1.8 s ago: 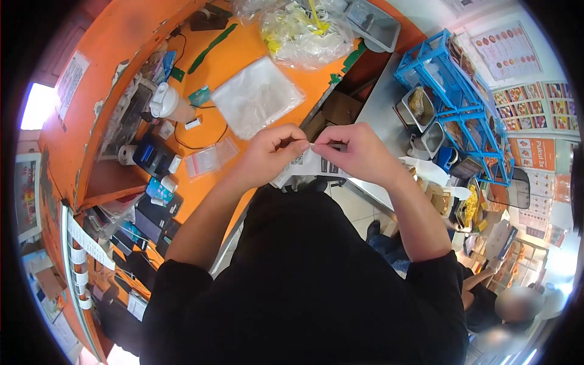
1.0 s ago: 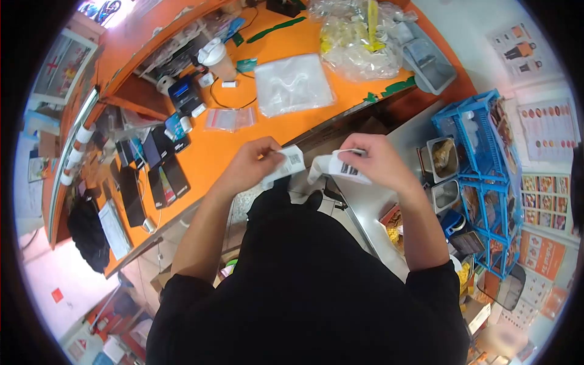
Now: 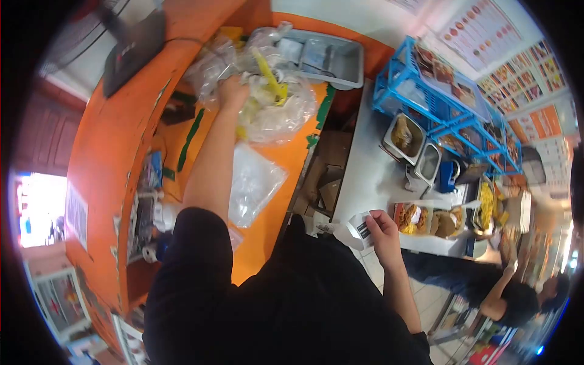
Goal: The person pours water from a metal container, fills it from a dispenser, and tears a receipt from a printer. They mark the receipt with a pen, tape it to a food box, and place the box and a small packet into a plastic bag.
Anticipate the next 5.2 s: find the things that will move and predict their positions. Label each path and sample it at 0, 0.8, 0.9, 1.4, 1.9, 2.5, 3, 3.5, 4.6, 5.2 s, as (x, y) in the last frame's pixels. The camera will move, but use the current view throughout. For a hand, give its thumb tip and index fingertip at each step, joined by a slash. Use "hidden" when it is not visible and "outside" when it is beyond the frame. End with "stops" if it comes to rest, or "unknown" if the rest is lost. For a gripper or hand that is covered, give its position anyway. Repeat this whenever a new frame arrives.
white order receipt with QR code: (353, 231) (291, 178) (276, 185) (287, 227) (298, 221) (303, 232) (296, 244) (260, 222) hidden (285, 251)
white order receipt with QR code: hidden hidden (273, 214) (319, 230) (327, 219) (347, 220) (345, 226) (319, 201) (310, 227) (310, 229)
white receipt with black header: hidden hidden hidden (299, 246) (306, 239) (350, 239) (372, 243) hidden (345, 232) (346, 230)
left hand: (246, 84)/(239, 77) (282, 161)/(279, 160) (261, 167)/(253, 165) (289, 216)/(289, 212) (312, 198)/(309, 203) (319, 209)/(316, 203) (318, 218)/(323, 207) (289, 182)/(287, 179) (315, 212)/(314, 208) (315, 229)/(316, 221)
right hand: (367, 217)/(364, 218) (303, 219)/(300, 209) (301, 214)/(297, 210) (308, 219)/(308, 215) (323, 201)/(323, 202) (342, 216)/(344, 211) (338, 224)/(337, 218) (355, 224)/(350, 217) (337, 220)/(335, 214) (332, 218)/(332, 214)

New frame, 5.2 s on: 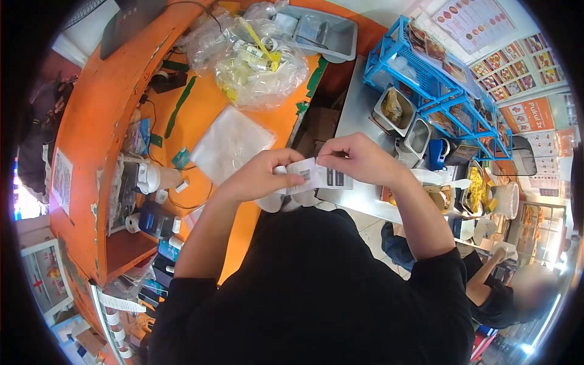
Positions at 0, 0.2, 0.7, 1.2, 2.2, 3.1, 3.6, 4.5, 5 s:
white order receipt with QR code: (271, 201) (261, 202) (207, 203) (211, 216) (414, 214) (441, 236) (440, 233) hidden hidden
white order receipt with QR code: (297, 176) (288, 176) (207, 173) (204, 192) (416, 211) (441, 232) (440, 230) (436, 227) (432, 231)
white receipt with black header: (336, 179) (334, 181) (286, 86) hidden hidden hidden hidden hidden hidden
left hand: (303, 177)/(305, 170) (292, 182)/(289, 178) (213, 176)/(212, 177) (205, 189)/(206, 187) (408, 217)/(408, 209) (437, 237)/(438, 232) (436, 243)/(433, 237) (432, 239)/(428, 223) (424, 235)/(420, 231)
right hand: (322, 164)/(322, 162) (333, 174)/(332, 170) (287, 82)/(290, 81) (218, 96)/(220, 85) (423, 218)/(418, 210) (446, 230)/(443, 224) (447, 221)/(444, 218) (443, 221)/(440, 219) (442, 227)/(437, 230)

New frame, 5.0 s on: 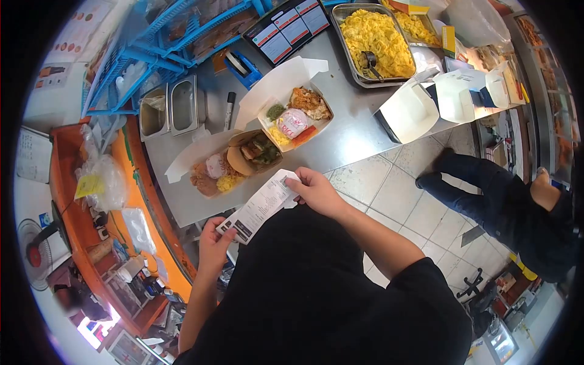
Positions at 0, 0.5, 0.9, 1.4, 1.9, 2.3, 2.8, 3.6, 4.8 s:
white order receipt with QR code: hidden hidden hidden hidden (245, 214) hidden hidden hidden (141, 249)
white order receipt with QR code: (259, 206) (260, 207) (270, 216) (256, 210) (251, 210) (240, 206) (216, 215) (175, 230) (127, 261)
left hand: (233, 228)/(229, 224) (225, 223)/(230, 225) (255, 222)/(258, 216) (244, 212)/(245, 207) (212, 204)/(212, 201) (203, 202)/(205, 193) (199, 189)/(211, 192) (171, 238)/(180, 231) (131, 252)/(133, 243)
right hand: (286, 181)/(289, 188) (289, 193)/(291, 188) (273, 221)/(254, 189) (260, 214)/(253, 201) (282, 216)/(277, 220) (268, 213)/(271, 218) (241, 227)/(247, 238) (203, 215)/(216, 219) (154, 258)/(156, 253)

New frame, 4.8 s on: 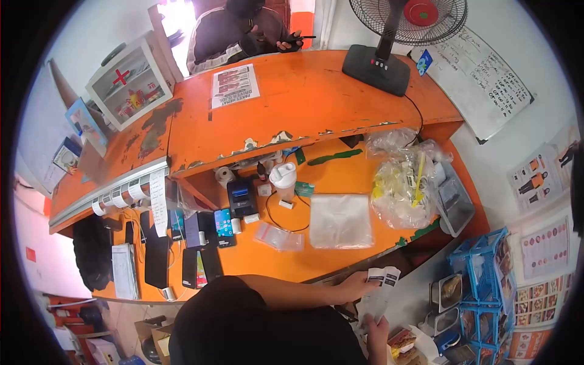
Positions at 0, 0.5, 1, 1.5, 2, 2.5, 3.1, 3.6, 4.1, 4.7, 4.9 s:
white order receipt with QR code: (375, 294) (385, 301) (408, 359) outside outside outside outside outside outside outside outside
white order receipt with QR code: (383, 294) (406, 311) outside outside outside outside outside stops
left hand: (379, 285)/(382, 283) (395, 285)/(395, 285) (423, 347)/(421, 345) outside outside outside outside outside outside outside outside
right hand: (368, 315)/(365, 311) (387, 329)/(380, 326) outside outside outside outside outside outside outside outside outside

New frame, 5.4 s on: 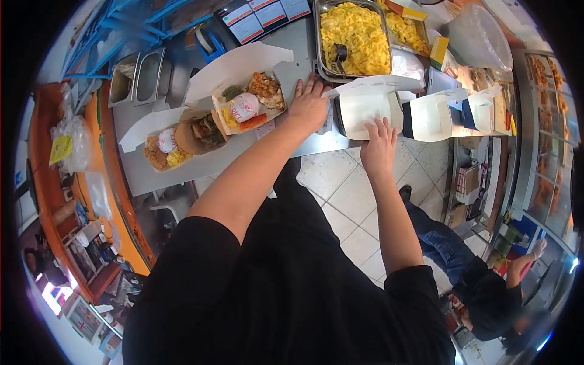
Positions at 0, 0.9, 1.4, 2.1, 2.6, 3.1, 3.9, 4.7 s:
white order receipt with QR code: (325, 120) (324, 102) stops
thin orange and black pen: hidden hidden hidden (230, 213) (291, 109) (284, 145) stops
left hand: (320, 106)/(327, 89) (135, 193)/(134, 186) (133, 113)/(134, 106) (224, 210)/(223, 202) (255, 168)/(262, 146) stops
right hand: (371, 141)/(369, 126) (255, 144)/(252, 139) (190, 130)/(188, 124) (236, 196)/(231, 188) (284, 104)/(291, 96) (267, 139)/(268, 134) (271, 140)/(272, 137) (271, 142)/(272, 140)

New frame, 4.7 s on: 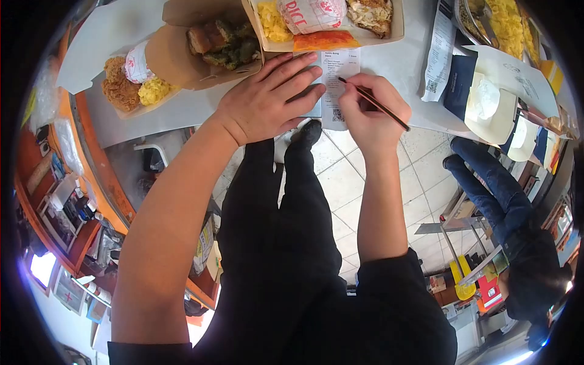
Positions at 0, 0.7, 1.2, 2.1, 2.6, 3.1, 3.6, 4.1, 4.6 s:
red cardboard meal box with white interior: (324, 16) (324, 16) (324, 16) (324, 16) (324, 16) (427, 6) (373, 38) (364, 36) (370, 39)
thin orange and black pen: (374, 103) (375, 106) (371, 109) (416, 34) (412, 7) (425, 9) (438, 11) stops
left hand: (300, 114)/(319, 91) (300, 115)/(320, 91) (298, 114)/(319, 90) (302, 123)/(306, 94) (275, 82)/(263, 63) unknown
right hand: (346, 86)/(350, 82) (345, 89)/(350, 88) (345, 90)/(349, 87) (425, 39)/(429, 19) (399, 43)/(410, 31) unknown

